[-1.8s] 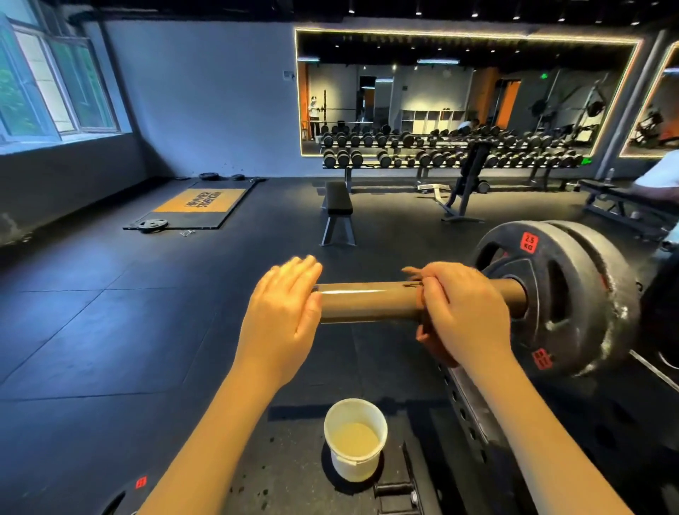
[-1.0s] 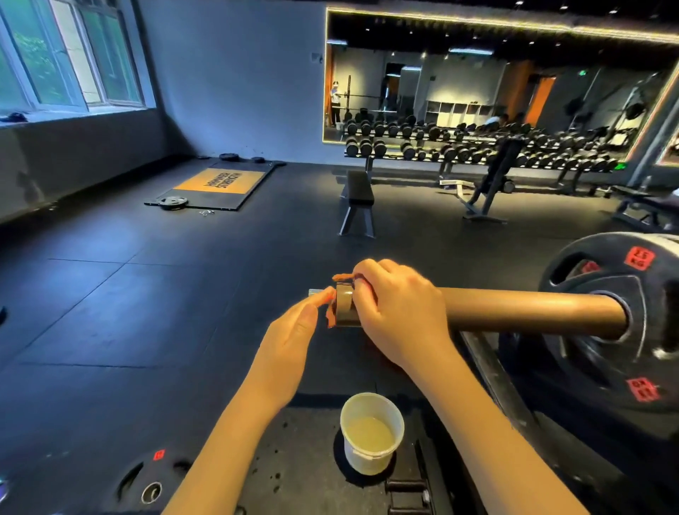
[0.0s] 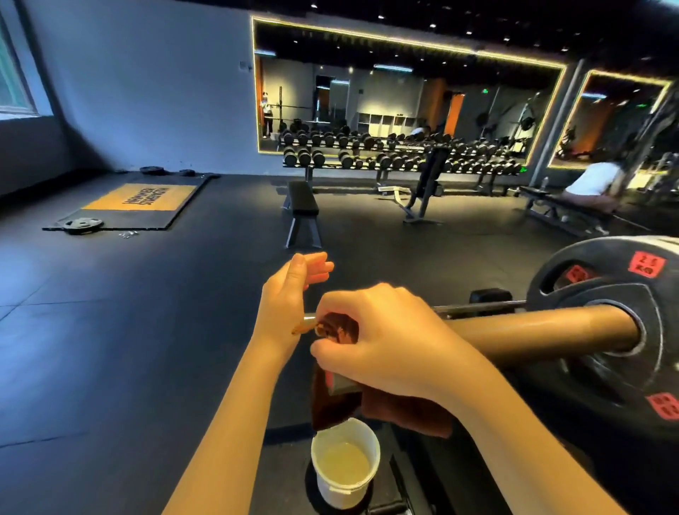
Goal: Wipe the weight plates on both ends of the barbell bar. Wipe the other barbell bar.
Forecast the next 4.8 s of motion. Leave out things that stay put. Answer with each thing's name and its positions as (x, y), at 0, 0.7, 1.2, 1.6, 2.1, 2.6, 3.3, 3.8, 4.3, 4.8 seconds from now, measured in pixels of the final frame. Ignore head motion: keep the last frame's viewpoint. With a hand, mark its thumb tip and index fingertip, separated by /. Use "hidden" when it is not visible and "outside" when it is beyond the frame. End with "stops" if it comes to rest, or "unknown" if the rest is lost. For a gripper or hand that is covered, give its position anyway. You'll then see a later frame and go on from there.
brown cleaning cloth: (366, 401) (351, 330) (349, 330) (323, 313) (305, 296) (266, 253) (154, 248) (31, 250) outside outside
left hand: (296, 254)/(325, 254) (374, 247)/(401, 262) (363, 255)/(392, 273) (374, 258)/(397, 277) (334, 234)/(351, 249) (253, 226)/(260, 230) (109, 252)/(119, 248) outside outside outside
right hand: (301, 337)/(308, 331) (314, 313)/(314, 317) (316, 302)/(322, 319) (313, 280)/(333, 305) (330, 253)/(332, 273) (285, 226)/(281, 233) (148, 227)/(146, 231) (12, 232)/(14, 235) outside outside

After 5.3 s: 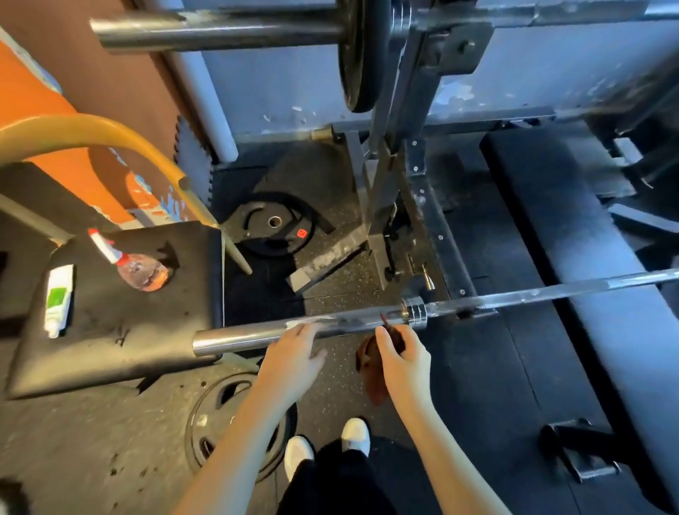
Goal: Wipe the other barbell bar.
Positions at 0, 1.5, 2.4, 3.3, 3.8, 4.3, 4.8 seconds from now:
brown cleaning cloth: (372, 363) (340, 322) (348, 324) (378, 318) (369, 310) (345, 317) (352, 323)
unloaded chrome barbell bar: (435, 309) (396, 315) (394, 316) (362, 323) (358, 324) (393, 317) (400, 314)
left hand: (329, 345)/(326, 318) (276, 348)/(267, 326) (275, 343)/(268, 323) (269, 343)/(268, 333) (275, 345)/(270, 325) (275, 350)/(268, 330) (276, 352)/(269, 332)
right hand: (381, 330)/(380, 326) (339, 321)/(343, 315) (339, 327)/(349, 314) (373, 313)/(382, 298) (362, 299)/(378, 296) (337, 315)/(351, 306) (347, 327)/(354, 311)

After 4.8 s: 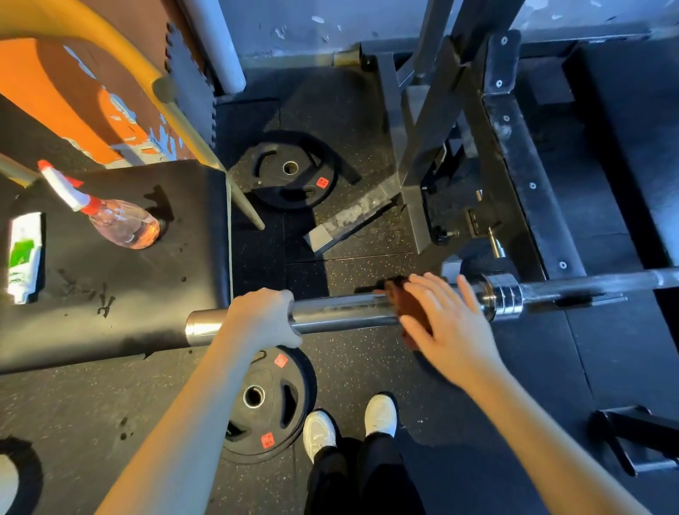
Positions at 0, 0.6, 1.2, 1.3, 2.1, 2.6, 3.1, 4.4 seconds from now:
brown cleaning cloth: (407, 306) (439, 292) (372, 302) (395, 306) (371, 307) (377, 309) (397, 303) (410, 300)
unloaded chrome barbell bar: (483, 297) (417, 305) (458, 300) (474, 298) (457, 301) (463, 300) (474, 298) (389, 308)
left hand: (299, 338)/(290, 310) (302, 338)/(292, 292) (297, 334)/(282, 306) (289, 347)/(277, 317) (292, 332)/(284, 302) (286, 339)/(277, 311) (300, 341)/(282, 311) (288, 330)/(281, 302)
right hand: (404, 313)/(409, 288) (435, 281)/(445, 277) (363, 306)/(375, 289) (390, 309)/(397, 285) (366, 314)/(373, 290) (368, 321)/(377, 287) (395, 297)/(401, 280) (411, 293)/(416, 280)

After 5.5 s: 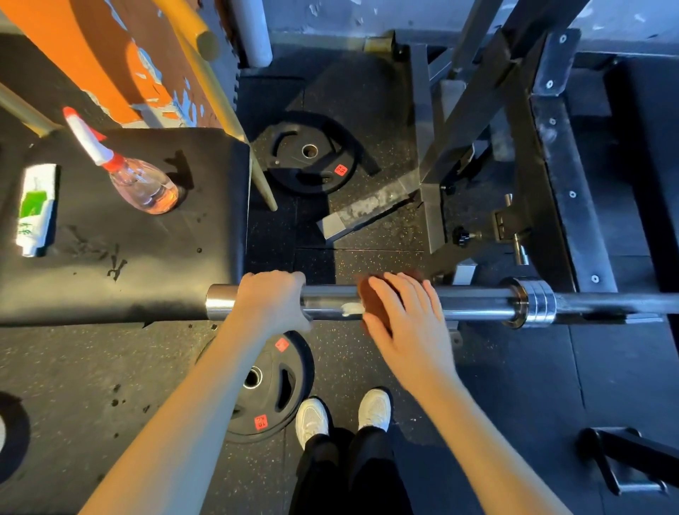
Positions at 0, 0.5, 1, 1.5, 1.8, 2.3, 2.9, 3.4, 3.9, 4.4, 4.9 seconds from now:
brown cleaning cloth: (372, 299) (396, 302) (415, 295) (391, 289) (411, 294) (391, 290) (346, 297) (363, 294) (372, 290) (335, 285) (338, 284)
unloaded chrome barbell bar: (467, 304) (484, 303) (497, 303) (477, 302) (496, 304) (476, 303) (451, 303) (459, 303) (460, 304) (434, 304) (427, 302)
left hand: (311, 318)/(299, 288) (308, 320)/(298, 288) (308, 316)/(300, 287) (306, 313)/(301, 281) (307, 321)/(295, 296) (295, 326)/(284, 293) (299, 317)/(283, 288) (290, 325)/(283, 281) (264, 332)/(255, 300) (261, 324)/(253, 288) (275, 323)/(266, 295)
right hand: (369, 311)/(374, 282) (397, 296)/(396, 278) (421, 262)/(421, 252) (388, 263)/(391, 261) (413, 274)/(415, 267) (386, 266)/(396, 257) (336, 305)/(344, 276) (356, 300)/(362, 275) (362, 282)/(369, 265) (330, 280)/(338, 264) (332, 277)/(341, 267)

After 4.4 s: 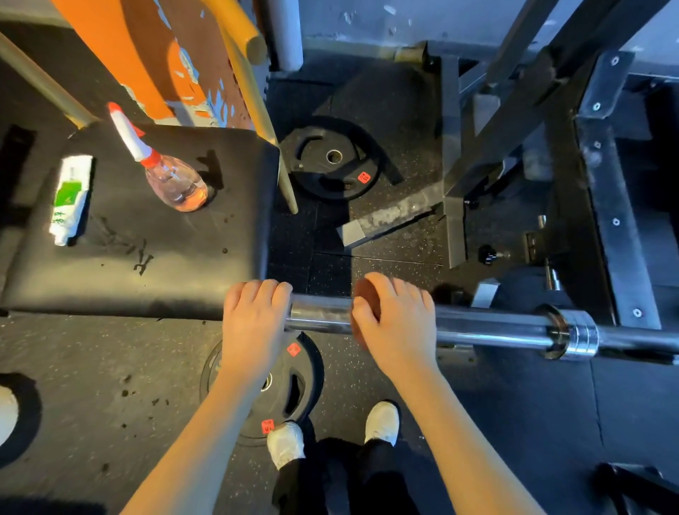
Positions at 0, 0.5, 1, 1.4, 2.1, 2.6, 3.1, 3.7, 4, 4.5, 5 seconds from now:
brown cleaning cloth: (365, 299) (368, 298) (366, 313) (373, 311) (400, 311) (364, 307) (392, 319) (411, 313) (401, 315) (404, 305) (368, 302)
unloaded chrome barbell bar: (467, 327) (461, 325) (459, 325) (467, 326) (490, 330) (462, 326) (478, 327) (496, 329) (495, 329) (493, 329) (461, 327)
left hand: (284, 332)/(279, 295) (300, 332)/(291, 302) (293, 343)/(286, 306) (298, 336)/(296, 301) (303, 321)/(299, 288) (296, 337)/(291, 303) (299, 326)/(295, 307) (297, 340)/(291, 307) (297, 334)/(294, 302) (308, 331)/(301, 299) (297, 338)/(289, 300)
right hand: (361, 294)/(369, 277) (363, 291)/(371, 281) (362, 323)/(368, 295) (366, 333)/(370, 302) (406, 285)/(412, 278) (363, 295)/(369, 283) (388, 337)/(395, 302) (418, 280)/(418, 282) (409, 302)/(412, 290) (405, 288)/(409, 283) (368, 293)/(374, 284)

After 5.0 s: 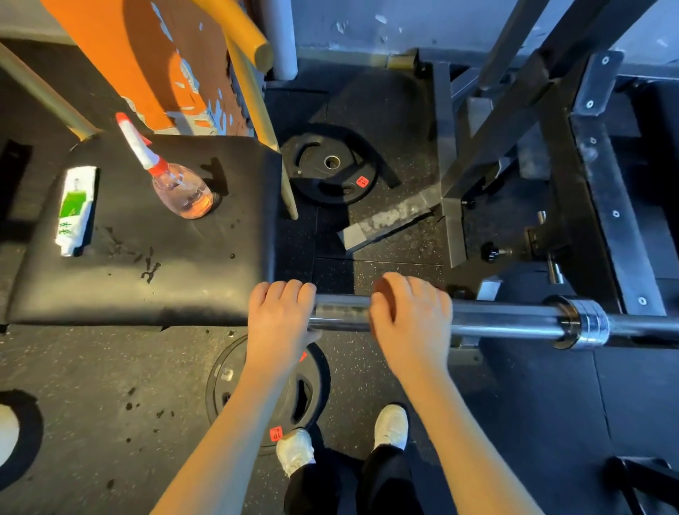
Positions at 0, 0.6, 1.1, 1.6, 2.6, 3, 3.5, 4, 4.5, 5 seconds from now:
brown cleaning cloth: (382, 299) (397, 313) (427, 311) (409, 305) (376, 317) (360, 311) (401, 321) (416, 318) (422, 305) (364, 305)
unloaded chrome barbell bar: (475, 320) (483, 320) (515, 322) (498, 321) (473, 319) (463, 319) (487, 320) (506, 322) (513, 323) (463, 320)
left hand: (310, 339)/(302, 301) (321, 322)/(312, 291) (316, 329)/(314, 292) (298, 314)/(295, 302) (330, 318)/(316, 279) (319, 349)/(308, 305) (338, 314)/(324, 278) (329, 326)/(319, 289) (332, 318)/(316, 267) (325, 351)/(310, 299)
right hand: (383, 290)/(387, 282) (396, 330)/(397, 296) (427, 297)/(430, 282) (410, 283)/(413, 278) (377, 326)/(379, 296) (360, 315)/(365, 293) (402, 336)/(403, 300) (419, 326)/(423, 295) (417, 302)/(430, 280) (359, 309)/(370, 283)

